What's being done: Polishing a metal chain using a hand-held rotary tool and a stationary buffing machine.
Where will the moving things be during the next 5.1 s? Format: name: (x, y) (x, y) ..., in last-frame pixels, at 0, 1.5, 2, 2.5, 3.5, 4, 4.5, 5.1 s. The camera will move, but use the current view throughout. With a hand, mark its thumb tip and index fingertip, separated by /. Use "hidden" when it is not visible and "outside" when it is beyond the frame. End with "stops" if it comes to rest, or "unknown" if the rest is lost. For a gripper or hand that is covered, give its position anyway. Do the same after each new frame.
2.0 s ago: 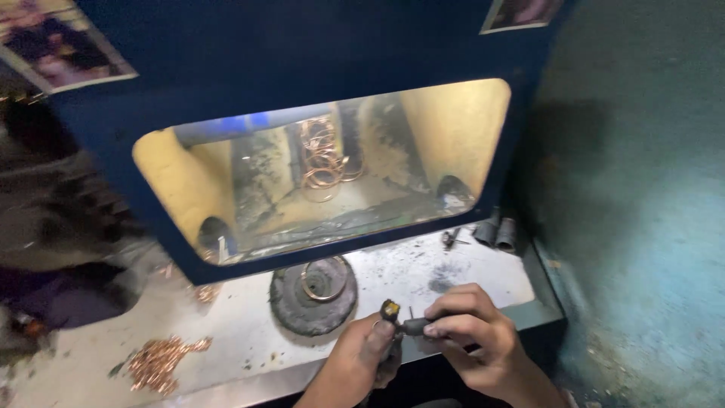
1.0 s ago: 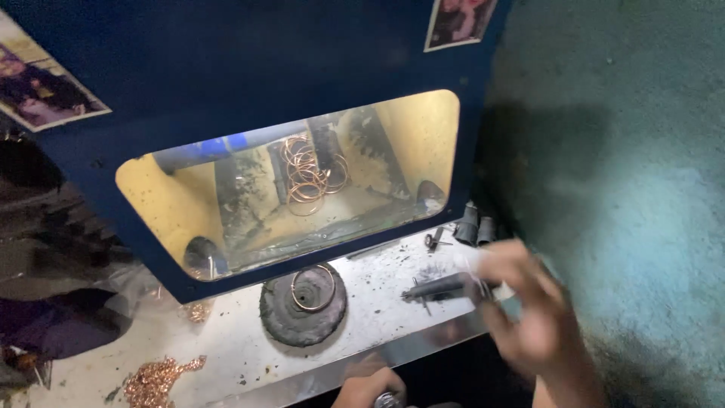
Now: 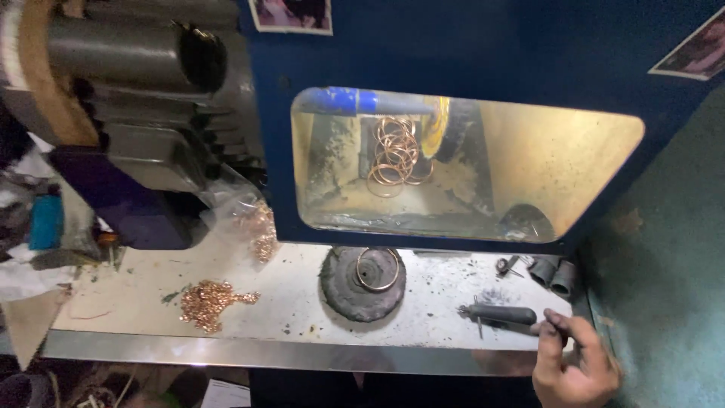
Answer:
grey rotary tool handpiece: hidden hidden (354, 388) (399, 382) (405, 374) (366, 356) (380, 367) (373, 390)
black-handled chuck key: (500, 314) (500, 314) (500, 314) (500, 314) (500, 314) (500, 314) (424, 356) (431, 371)
orange polishing wheel bit: hidden hidden (288, 351) (355, 333) (365, 338) (338, 317) (362, 335) (357, 365)
right hand: (553, 320)/(558, 314) outside/(262, 401) outside/(367, 372) (394, 396)/(408, 366) (396, 389)/(411, 360) (472, 342)/(485, 304) (425, 366)/(427, 346) (422, 401)/(425, 351)

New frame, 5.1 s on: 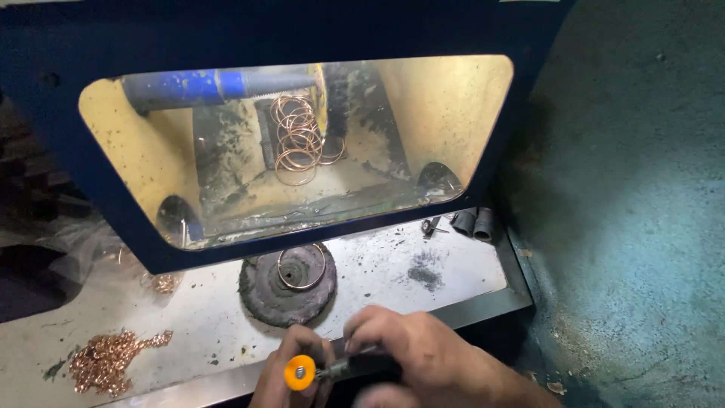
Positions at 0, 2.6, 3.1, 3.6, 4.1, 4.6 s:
grey rotary tool handpiece: (322, 391) hidden hidden hidden outside outside
black-handled chuck key: (360, 366) (404, 255) stops
dark smartphone: (34, 278) (34, 278) (34, 278) (34, 278) (34, 278) outside
right hand: (359, 399)/(354, 343) (417, 270)/(403, 248) (414, 267)/(400, 243) (415, 267)/(406, 245) stops

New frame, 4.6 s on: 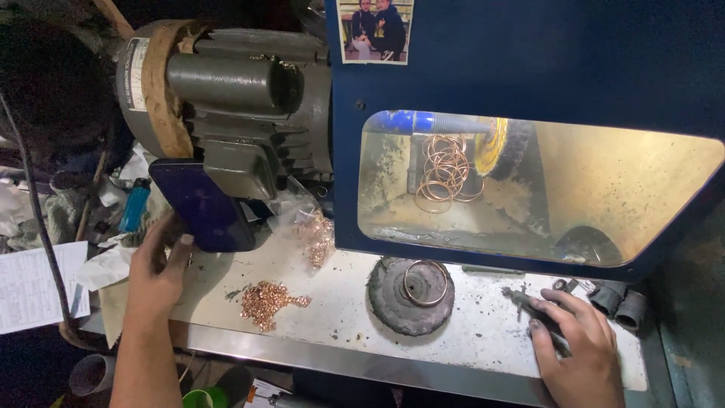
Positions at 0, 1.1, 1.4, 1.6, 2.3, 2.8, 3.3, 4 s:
dark smartphone: (202, 205) (173, 199) (178, 202) (180, 202) stops
left hand: (189, 236)/(179, 209) (158, 229)/(142, 197) (156, 227)/(131, 201) (183, 218)/(110, 179) (209, 200)/(123, 158) (220, 212)/(106, 178) (169, 215)/(97, 182) (217, 211)/(127, 175)

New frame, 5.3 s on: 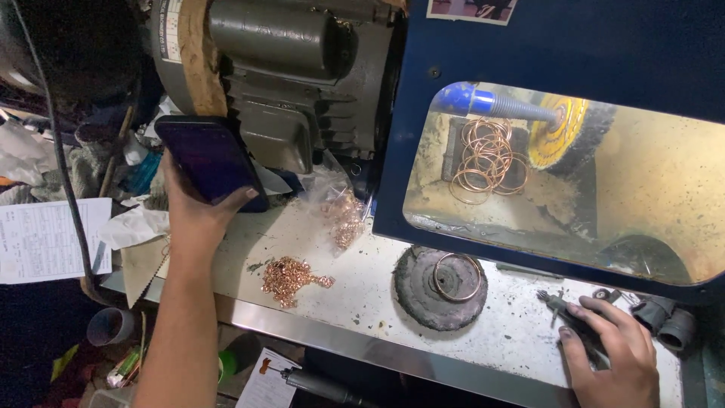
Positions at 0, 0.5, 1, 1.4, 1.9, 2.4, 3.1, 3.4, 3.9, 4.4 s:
left hand: (251, 186)/(184, 135) (238, 195)/(178, 142) (253, 182)/(144, 134) (246, 179)/(148, 132) (236, 172)/(156, 132) (239, 187)/(157, 135) (246, 198)/(160, 140) (252, 190)/(159, 136) (219, 162)/(187, 137) (211, 203)/(169, 159)

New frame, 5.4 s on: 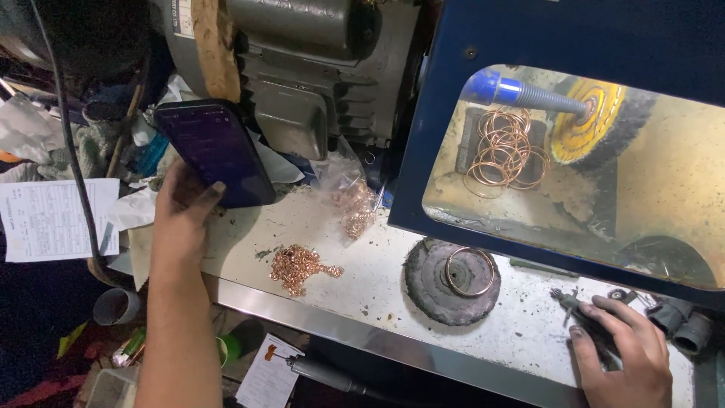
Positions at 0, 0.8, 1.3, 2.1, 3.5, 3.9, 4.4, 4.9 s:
left hand: (222, 183)/(207, 153) (242, 184)/(164, 128) (253, 171)/(162, 118) (242, 167)/(163, 112) (231, 198)/(203, 148) (214, 178)/(211, 155) (219, 190)/(204, 154) (214, 179)/(206, 155)

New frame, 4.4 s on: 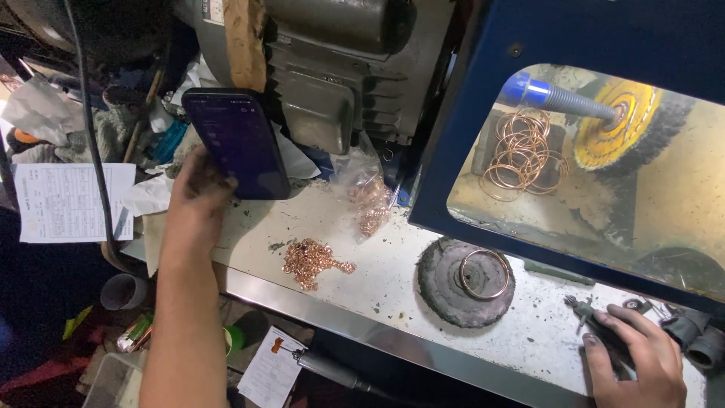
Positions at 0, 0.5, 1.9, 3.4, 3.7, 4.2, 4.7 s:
dark smartphone: (237, 144) (236, 145) (236, 145) (236, 148) (225, 154) (236, 152) (240, 149)
left hand: (234, 181)/(220, 144) (229, 170)/(223, 146) (224, 169)/(203, 130) (233, 122)/(195, 91) (215, 123)/(207, 103) (225, 120)/(192, 99) (231, 116)/(199, 96)

